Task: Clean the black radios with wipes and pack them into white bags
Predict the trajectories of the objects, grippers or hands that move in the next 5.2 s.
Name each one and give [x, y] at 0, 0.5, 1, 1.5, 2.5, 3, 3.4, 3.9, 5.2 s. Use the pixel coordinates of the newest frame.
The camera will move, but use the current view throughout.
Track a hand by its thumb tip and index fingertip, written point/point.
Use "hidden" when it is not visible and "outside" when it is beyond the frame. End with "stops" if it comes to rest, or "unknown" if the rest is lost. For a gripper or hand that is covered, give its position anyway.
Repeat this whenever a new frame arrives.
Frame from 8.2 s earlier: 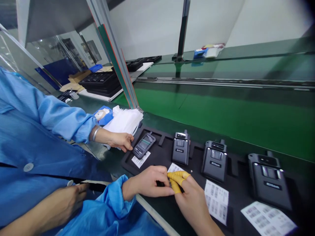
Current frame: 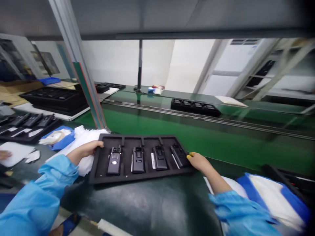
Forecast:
black foam tray: [142, 159] [154, 171] [157, 167] stops
black radio: [160, 158] [160, 158] [160, 158] [167, 176] [157, 164] [157, 168] [153, 163] [149, 161] [162, 164]
black radio: [179, 156] [179, 156] [179, 156] [190, 187] [180, 170] [177, 172] [181, 173] [183, 173] [181, 175]
left hand: [108, 145]/[107, 146] [119, 141]/[119, 137] [170, 180]/[161, 162] [174, 181]/[164, 156] [161, 175]/[158, 160] [163, 173]/[160, 159] [150, 159]/[156, 158] [146, 159]/[152, 156] [164, 179]/[154, 153]
right hand: [186, 156]/[188, 155] [211, 202]/[211, 195] [201, 196]/[210, 191] [193, 193]/[202, 190] [174, 174]/[180, 160] [174, 175]/[181, 161] [188, 169]/[178, 167] [187, 170]/[181, 169] [185, 166]/[177, 171]

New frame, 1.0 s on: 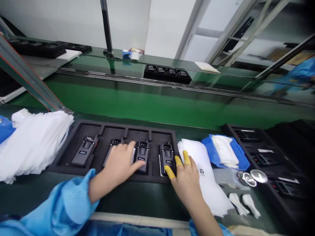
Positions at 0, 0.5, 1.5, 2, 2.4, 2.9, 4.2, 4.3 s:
black radio: [142, 157] [142, 153] [127, 146] [126, 152] [122, 146] [115, 146] [128, 149] [128, 149]
black radio: [167, 158] [161, 158] [151, 147] [148, 149] [152, 150] stops
left hand: [140, 160]/[132, 143] [146, 158]/[136, 135] [129, 160]/[128, 142] [129, 158]/[129, 141] [117, 144]/[125, 140] [112, 144]/[119, 140] [131, 163]/[123, 136] [131, 162]/[123, 135]
right hand: [169, 165]/[177, 158] [162, 164]/[171, 159] [143, 154]/[151, 137] [142, 156]/[152, 138] [157, 146]/[148, 145] [156, 148]/[151, 147] [155, 143]/[147, 149] [155, 142]/[147, 149]

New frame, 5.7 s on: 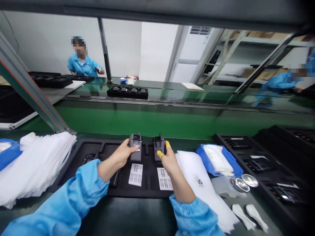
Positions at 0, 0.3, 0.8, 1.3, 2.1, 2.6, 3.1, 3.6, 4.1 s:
black radio: [90, 160] [90, 160] [90, 160] [86, 166] [91, 166] [100, 164] [97, 166] [103, 162] [100, 165]
black radio: [114, 177] [114, 177] [114, 177] [103, 171] [124, 164] [128, 164] [127, 167] [127, 167] [124, 168]
left hand: [140, 146]/[137, 141] [144, 150]/[141, 142] [94, 168]/[89, 155] [93, 173]/[83, 154] [95, 162]/[101, 157] [101, 163]/[106, 158] stops

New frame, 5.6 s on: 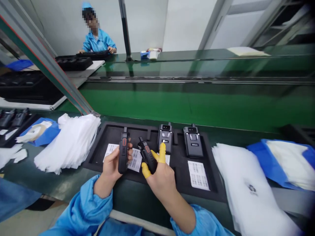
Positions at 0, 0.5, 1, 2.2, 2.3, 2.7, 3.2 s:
black radio: [123, 152] [121, 148] [122, 150] [126, 153] [127, 154] [125, 160] [116, 153]
black radio: [148, 156] [156, 151] [157, 154] [157, 161] [157, 161] [154, 164] [155, 161]
left hand: [122, 149]/[127, 140] [114, 144]/[125, 136] [118, 158]/[121, 138] [132, 167]/[123, 139] [132, 170]/[123, 139] [126, 173]/[125, 147] [117, 156]/[120, 143]
right hand: [148, 163]/[162, 143] [162, 150]/[159, 146] [162, 153]/[157, 150] [160, 158]/[156, 155] [160, 159]/[157, 155] [159, 162]/[156, 155] [160, 160]/[157, 150]

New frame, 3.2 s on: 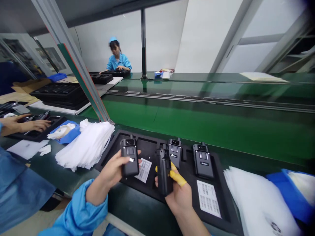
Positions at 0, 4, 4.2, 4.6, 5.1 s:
black radio: [129, 157] [124, 140] stops
black radio: [164, 172] [142, 164] [142, 165] [142, 162] [142, 161]
small white wipe: hidden hidden [153, 162] [138, 175] [137, 179]
left hand: [131, 160]/[133, 149] [139, 151]/[147, 158] [140, 153]/[149, 158] [140, 153]/[148, 157] [141, 153]/[147, 162]

